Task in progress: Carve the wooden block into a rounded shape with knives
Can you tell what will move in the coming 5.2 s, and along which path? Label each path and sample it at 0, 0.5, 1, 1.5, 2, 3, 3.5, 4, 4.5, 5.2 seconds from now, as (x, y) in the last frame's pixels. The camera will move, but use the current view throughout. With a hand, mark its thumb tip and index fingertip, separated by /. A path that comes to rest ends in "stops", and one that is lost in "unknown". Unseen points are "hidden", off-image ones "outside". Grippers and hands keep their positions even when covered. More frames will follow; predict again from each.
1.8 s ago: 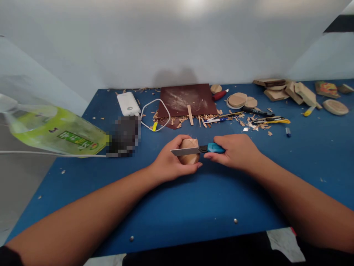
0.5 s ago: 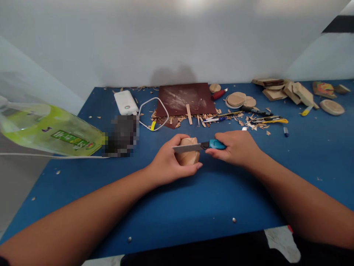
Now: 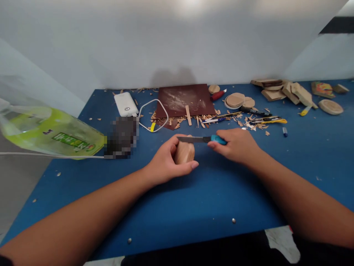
rounded wooden block: (185, 151) (183, 150) (182, 150) (175, 145) (177, 149) (176, 155) (177, 155) (182, 154) (194, 152) (194, 150)
blue-handled knife: (207, 139) (208, 133) (213, 127) (210, 131) (208, 136) (204, 140) (204, 140) (201, 126) (203, 132) (203, 132)
left hand: (198, 166)/(190, 144) (196, 168)/(190, 147) (194, 167)/(190, 145) (171, 135)/(194, 139) (172, 139)/(193, 141) (174, 142)/(192, 148) (172, 144)/(193, 149) (182, 147)/(196, 147) (194, 155)/(197, 140) (194, 153)/(196, 138)
right hand: (209, 141)/(225, 144) (209, 139)/(226, 143) (211, 134)/(227, 140) (211, 136)/(226, 143) (209, 141)/(223, 146) (206, 145)/(221, 148) (207, 145)/(220, 148) (207, 139)/(210, 134) (234, 118)/(229, 115) (227, 122)/(223, 117)

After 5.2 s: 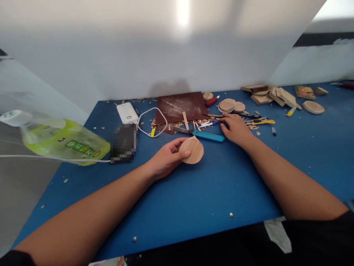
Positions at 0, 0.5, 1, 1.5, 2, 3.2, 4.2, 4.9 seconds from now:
rounded wooden block: (191, 151) (193, 152) (192, 147) (191, 146) (192, 145) (184, 152) stops
slim black and yellow knife: (219, 116) (218, 117) (219, 116) (219, 117) (224, 114) (208, 131) (205, 136) (199, 147)
left hand: (191, 153)/(193, 140) (192, 156)/(195, 141) (176, 135)/(191, 140) (171, 131)/(191, 139) (173, 132)/(191, 139) (190, 161)/(189, 149) (194, 168)/(190, 151) (196, 172)/(192, 152)
right hand: (221, 125)/(218, 121) (218, 125)/(219, 121) (219, 125)/(220, 122) (224, 123)/(219, 121) (232, 122)/(227, 112) (208, 136)/(210, 137) (206, 143)/(202, 143) (201, 156)/(198, 155)

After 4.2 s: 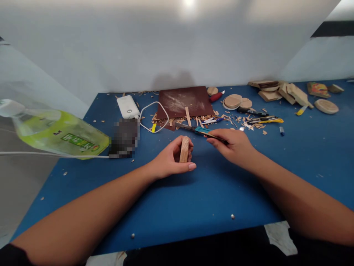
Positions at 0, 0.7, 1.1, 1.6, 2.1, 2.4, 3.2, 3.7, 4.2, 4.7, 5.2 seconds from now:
rounded wooden block: (185, 150) (186, 152) (187, 152) (189, 157) (188, 164) (186, 150) (188, 156) (186, 154) (188, 154) (189, 159) (189, 157)
slim black and yellow knife: (212, 136) (202, 149) (197, 156) (197, 158) (206, 136) (205, 140) (200, 151) (203, 144) (200, 150) (200, 154) (201, 153)
left hand: (195, 167)/(192, 149) (198, 171)/(194, 150) (198, 173)/(195, 151) (200, 177)/(193, 157) (200, 184)/(195, 159) (200, 168)/(192, 148) (201, 173)/(193, 154) (200, 170)/(192, 152) (201, 171)/(193, 152) (202, 174)/(193, 153) (202, 175)/(194, 152)
right hand: (209, 142)/(205, 141) (204, 154)/(201, 154) (201, 160)/(207, 162) (200, 161)/(208, 163) (207, 140)/(213, 146) (206, 148)/(207, 152) (200, 153)/(209, 152) (203, 148)/(210, 151) (200, 155)/(207, 157) (201, 157)/(207, 155) (203, 158)/(209, 158)

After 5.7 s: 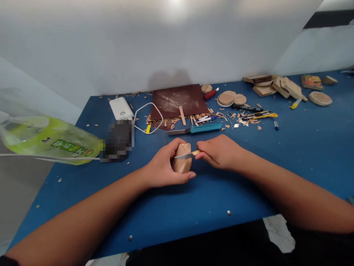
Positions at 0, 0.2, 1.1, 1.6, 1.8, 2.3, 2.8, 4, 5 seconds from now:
slim black and yellow knife: (194, 153) (196, 146) (194, 153) (196, 146) (198, 135) (196, 150) (194, 153) stops
left hand: (195, 176)/(187, 153) (195, 172)/(186, 151) (195, 180)/(187, 158) (195, 173)/(186, 153) (191, 174)/(183, 152) (195, 173)/(185, 151) (197, 168)/(185, 147) (195, 164)/(183, 146) (196, 163)/(182, 147)
right hand: (195, 157)/(202, 154) (197, 149)/(205, 148) (194, 157)/(202, 154) (195, 150)/(203, 147) (200, 138)/(209, 140) (197, 154)/(204, 155) (194, 158)/(202, 156) (196, 154)/(203, 154) (194, 155)/(202, 157)

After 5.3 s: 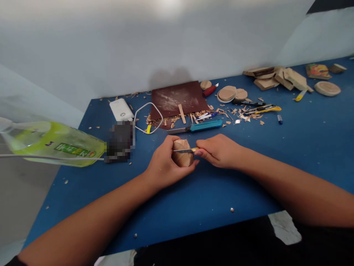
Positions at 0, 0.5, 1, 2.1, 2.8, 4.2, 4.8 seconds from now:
rounded wooden block: (183, 153) (180, 161) (182, 155) (181, 155) stops
slim black and yellow knife: (193, 150) (203, 128) (199, 141) (194, 150) (200, 139) (200, 141) (193, 147)
left hand: (197, 161)/(182, 145) (198, 169)/(182, 148) (197, 168)/(185, 146) (193, 174)/(185, 156) (194, 170)/(184, 147) (192, 172)/(188, 145) (190, 173)/(187, 149)
right hand: (194, 153)/(203, 155) (200, 132)/(208, 138) (199, 146)/(205, 148) (196, 155)/(204, 155) (202, 141)/(207, 143) (199, 146)/(193, 147) (193, 153)/(205, 157)

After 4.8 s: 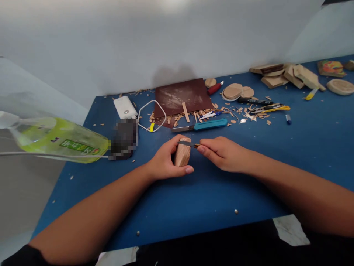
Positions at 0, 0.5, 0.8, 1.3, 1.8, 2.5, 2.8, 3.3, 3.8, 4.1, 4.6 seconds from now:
rounded wooden block: (183, 152) (182, 149) (182, 148) (180, 144) (184, 149) (184, 148) (183, 146) (179, 142) (179, 147) stops
slim black and yellow knife: (197, 146) (196, 143) (197, 142) (198, 140) (198, 140) (197, 142) (197, 142) (204, 127) (199, 128) (198, 135) (194, 147)
left hand: (194, 172)/(191, 148) (194, 163)/(189, 143) (194, 161)/(189, 142) (191, 156)/(184, 145) (196, 166)/(192, 144) (194, 164)/(191, 144) (194, 162)/(189, 144) (190, 160)/(185, 144) (188, 166)/(185, 147) (188, 167)/(185, 147) (190, 168)/(186, 149)
right hand: (197, 152)/(208, 157) (197, 148)/(208, 156) (197, 146)/(210, 155) (198, 143)/(210, 152) (198, 144)/(210, 153) (197, 147)/(209, 155) (197, 146)/(209, 155) (206, 134)/(211, 148) (202, 136)/(201, 144) (201, 139)/(200, 147) (198, 153)/(197, 153)

